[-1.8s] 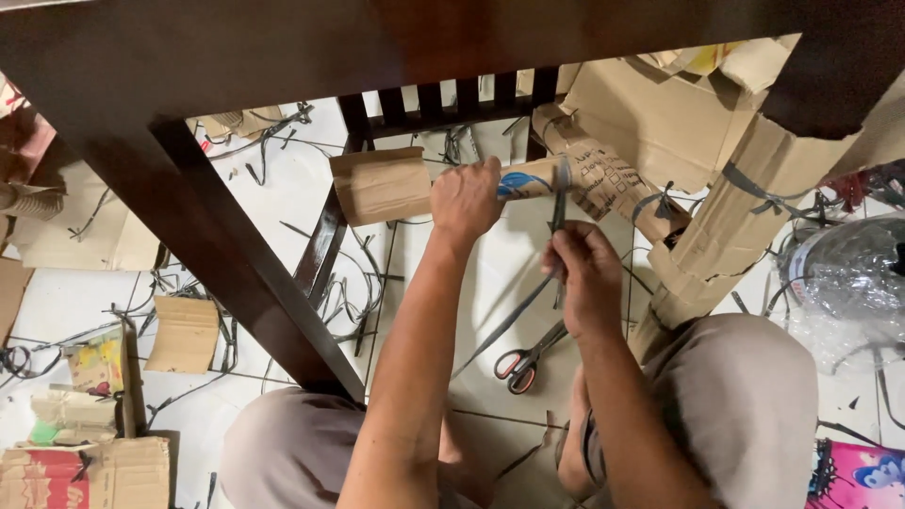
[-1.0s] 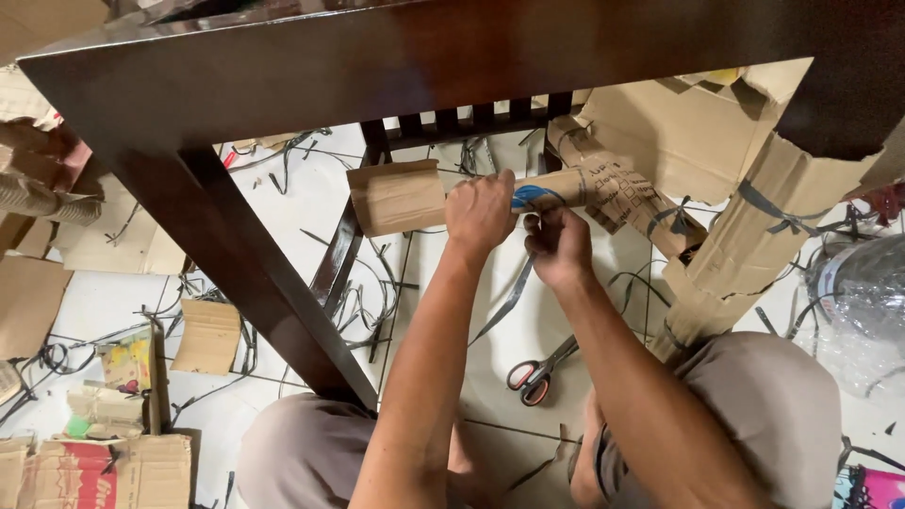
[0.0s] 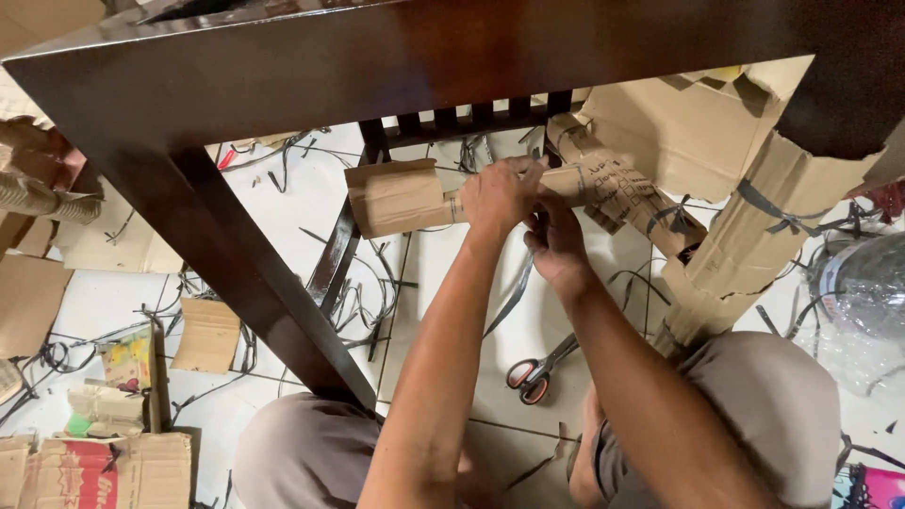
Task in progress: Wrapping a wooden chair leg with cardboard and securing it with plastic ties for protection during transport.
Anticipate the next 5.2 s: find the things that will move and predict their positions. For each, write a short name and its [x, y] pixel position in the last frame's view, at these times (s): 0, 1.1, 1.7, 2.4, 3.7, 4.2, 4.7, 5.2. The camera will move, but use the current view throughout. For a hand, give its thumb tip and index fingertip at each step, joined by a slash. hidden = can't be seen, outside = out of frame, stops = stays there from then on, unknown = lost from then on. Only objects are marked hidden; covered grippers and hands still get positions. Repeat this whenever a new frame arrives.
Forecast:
black plastic tie: [530, 254] [558, 215] [543, 234] [538, 217] [569, 184] [570, 179] [547, 178] [551, 182]
left hand: [547, 165]/[532, 184] [551, 179]/[549, 180] [542, 182]/[549, 170] [534, 195]/[543, 187] [539, 206]/[533, 188] [539, 212]/[539, 196] [539, 211]/[530, 211] [539, 195]/[526, 204]
right hand: [534, 195]/[539, 202] [545, 203]/[540, 213] [558, 213]/[542, 201] [557, 183]/[544, 178] [558, 200]/[550, 205] [556, 201]/[542, 202] [556, 199]/[544, 200] [560, 199]/[548, 207]

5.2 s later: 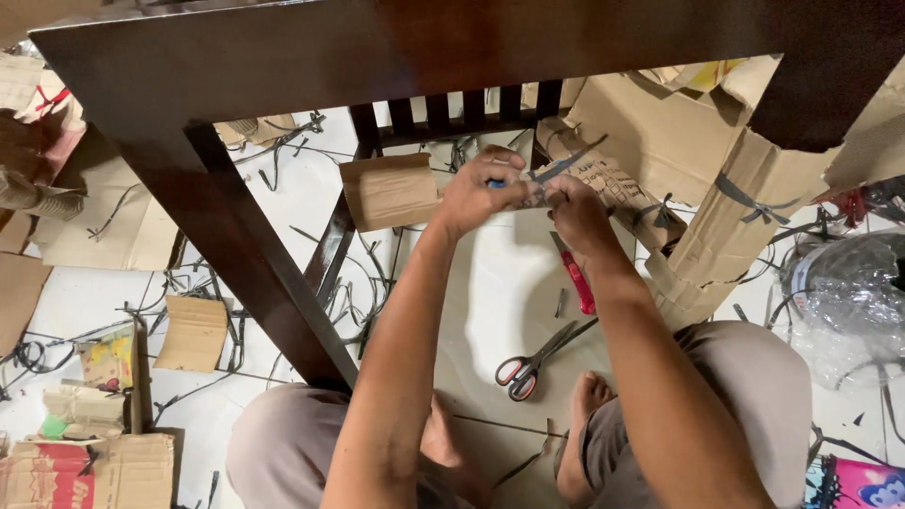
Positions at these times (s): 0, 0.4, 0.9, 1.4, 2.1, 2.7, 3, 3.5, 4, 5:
cardboard sleeve with blue leaf print: [447, 189] [470, 190] [447, 189] stops
black plastic tie: [544, 175] [501, 149] [503, 207] [527, 194] [550, 163] [549, 162] [560, 160] [567, 158] [566, 156] [545, 173]
left hand: [532, 187]/[520, 196] [447, 130]/[452, 110] [508, 192]/[539, 154] [526, 173]/[529, 170] [519, 168]/[523, 167] [523, 169]/[530, 169] [524, 166]/[530, 172] [527, 166]/[527, 171] [529, 157]/[529, 168] [529, 177]/[532, 160]
right hand: [553, 193]/[541, 200] [551, 191]/[545, 205] [551, 193]/[540, 202] [542, 202]/[545, 210] [537, 222]/[534, 221] [552, 195]/[546, 209] [545, 204]/[546, 212] [543, 217]/[546, 221] [544, 201]/[545, 218] [538, 195]/[537, 193]

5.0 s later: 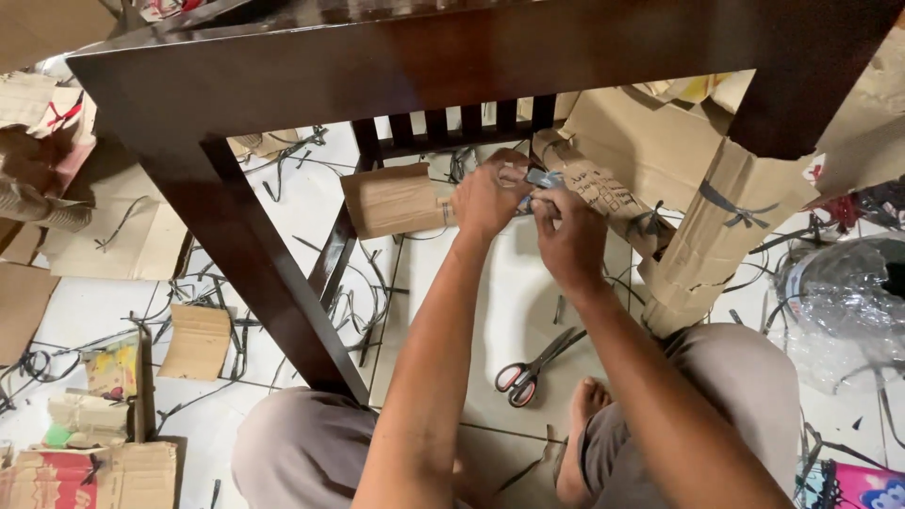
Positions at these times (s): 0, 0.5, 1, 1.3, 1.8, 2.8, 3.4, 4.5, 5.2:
black plastic tie: [542, 181] [530, 196] [530, 193] [526, 196] [534, 195] [534, 202] [539, 210] [535, 218] [523, 187]
left hand: [526, 184]/[529, 167] [531, 192]/[535, 182] [521, 190]/[524, 185] [518, 190]/[521, 184] [529, 190]/[531, 184] [523, 165]/[514, 168] [539, 177]/[508, 169] [535, 192]/[511, 174] [537, 216]/[530, 218]
right hand: [535, 202]/[533, 200] [539, 192]/[532, 189] [546, 188]/[552, 187] [535, 199]/[536, 200] [539, 192]/[537, 199] [546, 233]/[536, 242] [547, 234]/[532, 240] [536, 271]/[518, 293] [514, 369]/[526, 363]

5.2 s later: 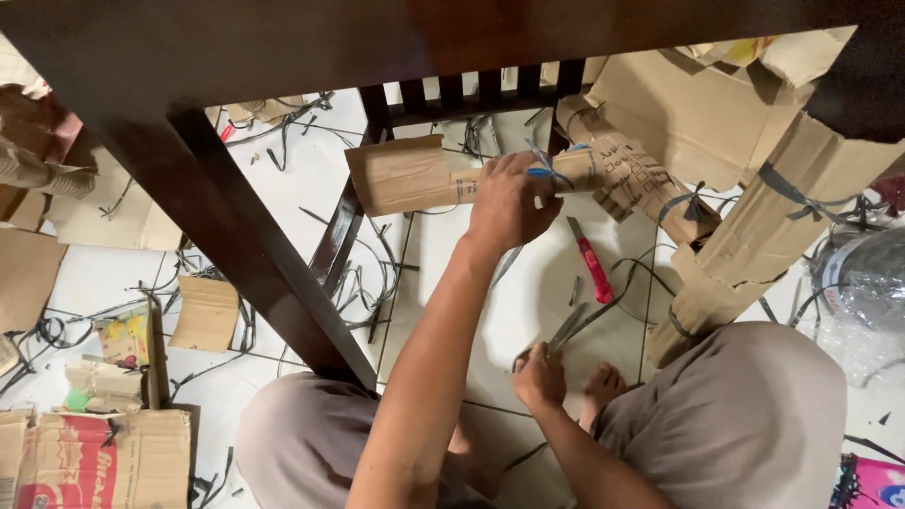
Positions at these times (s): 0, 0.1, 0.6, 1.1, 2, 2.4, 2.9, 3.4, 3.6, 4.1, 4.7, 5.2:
short black plastic tie: hidden hidden hidden hidden hidden hidden [530, 185] [494, 238] [495, 237] [525, 139] [505, 140] [511, 139]
scissors with black and red handles: [552, 346] [555, 346] [546, 350] [530, 316] [547, 233] [550, 226] [523, 346] [508, 358] stops
left hand: [556, 202]/[550, 205] [559, 196]/[551, 205] [537, 189]/[542, 189] [533, 179]/[537, 190] [544, 179]/[538, 196] [545, 178]/[538, 193] [537, 186]/[543, 183] [557, 178]/[561, 183] [555, 179]/[559, 185] [529, 161]/[525, 160] [426, 204]/[411, 138] [417, 194]/[424, 185]
right hand: [523, 358]/[535, 352] [534, 358]/[549, 355] [531, 371]/[560, 364] [514, 350]/[524, 311] [558, 256]/[543, 251] [547, 241]/[541, 243] [516, 361]/[534, 350] [527, 281]/[517, 283] [496, 237]/[504, 214] [542, 185]/[540, 166] [537, 188]/[531, 160] [546, 184]/[534, 158]

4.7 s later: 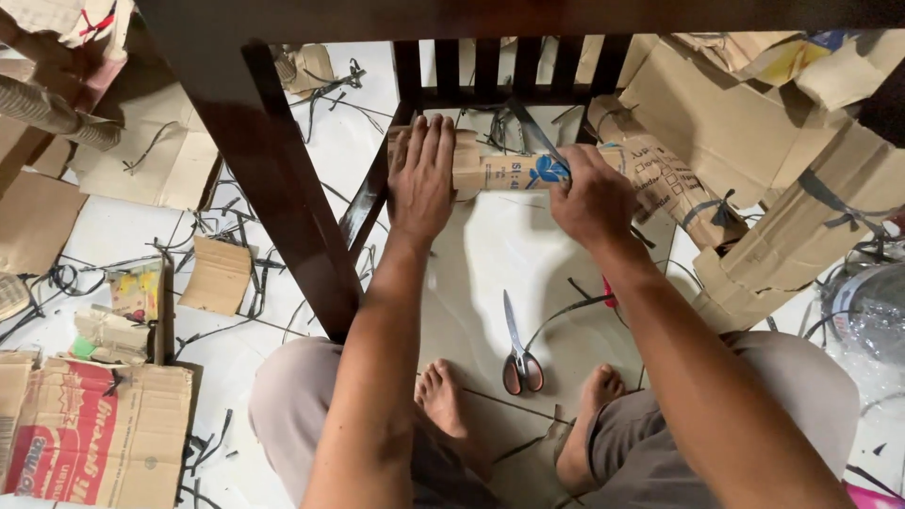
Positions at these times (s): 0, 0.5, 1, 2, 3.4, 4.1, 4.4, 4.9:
cardboard sleeve with blue leaf print: [495, 170] [499, 170] [508, 171] [514, 171] [510, 169] [523, 166] [540, 163] [548, 166]
short black plastic tie: [537, 133] [544, 132] [608, 239] [467, 248] [457, 200] [455, 156] stops
left hand: [450, 190]/[445, 122] [441, 179]/[449, 172] [446, 172]/[450, 158] [455, 180]/[453, 135] [448, 131]/[453, 149] [455, 150]/[460, 146] [449, 159]/[468, 132] [451, 162]/[459, 153]
right hand: [564, 183]/[561, 155] [573, 180]/[565, 153] [565, 253]/[572, 241] [462, 201]/[452, 189] [462, 181]/[449, 184] [461, 175]/[453, 169] [456, 166]/[445, 169] [466, 158]/[479, 152]

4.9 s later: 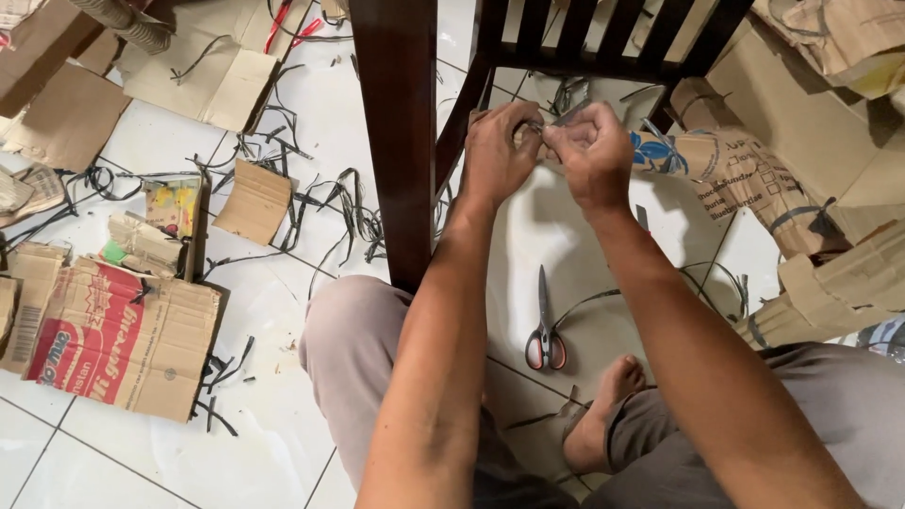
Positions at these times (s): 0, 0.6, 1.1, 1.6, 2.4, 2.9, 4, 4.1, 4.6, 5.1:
cardboard sleeve with blue leaf print: [636, 153] [617, 148] [630, 148] [619, 145] [597, 141] [589, 141] [592, 142] [589, 141] [612, 140] [591, 143]
left hand: [532, 131]/[542, 123] [521, 121]/[542, 112] [537, 120]/[524, 131] [519, 97]/[514, 115] [524, 88]/[518, 82] [522, 89]/[512, 85] [528, 108]/[528, 124] [528, 106]/[526, 123] [537, 112]/[533, 122] [533, 111]/[534, 118]
right hand: [550, 129]/[564, 125] [542, 130]/[536, 128] [547, 125]/[536, 119] [539, 138]/[541, 146] [535, 148]/[537, 155] [534, 158]/[533, 166] [538, 162]/[539, 169] [538, 162]/[537, 171] [546, 147]/[538, 141] [527, 170]/[527, 156]

